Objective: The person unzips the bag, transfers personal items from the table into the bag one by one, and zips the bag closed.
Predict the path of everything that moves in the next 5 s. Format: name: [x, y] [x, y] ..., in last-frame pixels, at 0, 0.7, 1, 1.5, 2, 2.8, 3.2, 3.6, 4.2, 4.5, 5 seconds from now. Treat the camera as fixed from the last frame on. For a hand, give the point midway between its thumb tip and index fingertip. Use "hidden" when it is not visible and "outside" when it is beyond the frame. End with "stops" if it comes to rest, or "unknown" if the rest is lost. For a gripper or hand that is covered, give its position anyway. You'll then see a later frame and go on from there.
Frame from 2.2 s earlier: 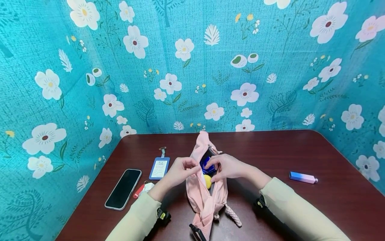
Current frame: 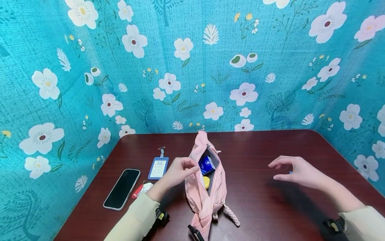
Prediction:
blue and pink lipstick tube: [301, 177] [301, 177] [301, 177] [300, 177] [301, 178] [300, 176] [294, 172] [285, 169] [272, 165] [264, 164] [252, 162]
right hand: [275, 174] [293, 171] [297, 173] [301, 176] [303, 179] [301, 177] [295, 174] [287, 170] [273, 167] [265, 166] [254, 164]

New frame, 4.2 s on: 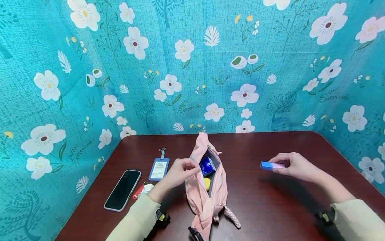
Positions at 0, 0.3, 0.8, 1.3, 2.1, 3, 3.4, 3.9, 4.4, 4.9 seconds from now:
blue and pink lipstick tube: [273, 167] [265, 165] [252, 163] [241, 161] [223, 164] [211, 170] [208, 172] [206, 176] stops
right hand: [274, 169] [266, 168] [255, 166] [243, 163] [224, 167] [213, 172] [209, 175] [209, 176] [214, 171] [221, 161]

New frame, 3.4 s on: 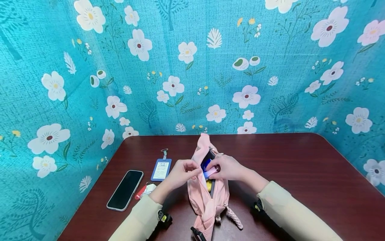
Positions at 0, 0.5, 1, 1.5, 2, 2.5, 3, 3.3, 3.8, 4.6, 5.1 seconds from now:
left hand: [204, 171] [205, 171] [205, 171] [205, 171] [204, 171] [204, 171] [204, 171] [204, 172] [203, 171] [203, 140] [207, 140]
right hand: [211, 176] [211, 176] [216, 171] [223, 162] [219, 151] [214, 151] stops

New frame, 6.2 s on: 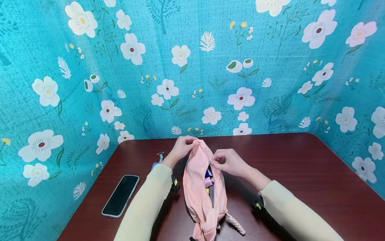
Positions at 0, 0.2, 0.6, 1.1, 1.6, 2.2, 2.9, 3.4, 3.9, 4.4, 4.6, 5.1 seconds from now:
left hand: [202, 142] [205, 141] [204, 140] [200, 138] [201, 139] [199, 140] [199, 140] [197, 147] [208, 180] [211, 197] [211, 199] [210, 192]
right hand: [215, 164] [217, 167] [218, 177] [215, 198] [216, 201] [210, 206] [223, 191] [233, 190] [237, 190] stops

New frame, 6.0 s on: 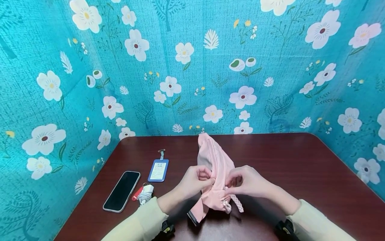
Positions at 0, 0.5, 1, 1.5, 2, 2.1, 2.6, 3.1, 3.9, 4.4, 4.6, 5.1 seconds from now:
left hand: [217, 181] [216, 182] [216, 186] [215, 188] [213, 190] [213, 190] [214, 202] [214, 204] [216, 177] stops
right hand: [229, 191] [228, 191] [226, 190] [228, 189] [230, 165] [230, 160] [228, 144] [225, 139] [223, 139] [228, 145] [234, 152] [233, 164]

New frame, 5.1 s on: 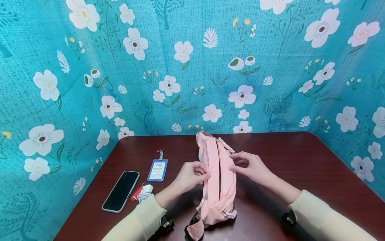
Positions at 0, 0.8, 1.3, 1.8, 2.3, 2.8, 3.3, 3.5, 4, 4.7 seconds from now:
left hand: [213, 176] [201, 176] [199, 178] [198, 175] [188, 173] [176, 168] [163, 164] stops
right hand: [233, 163] [239, 162] [241, 160] [235, 161] stops

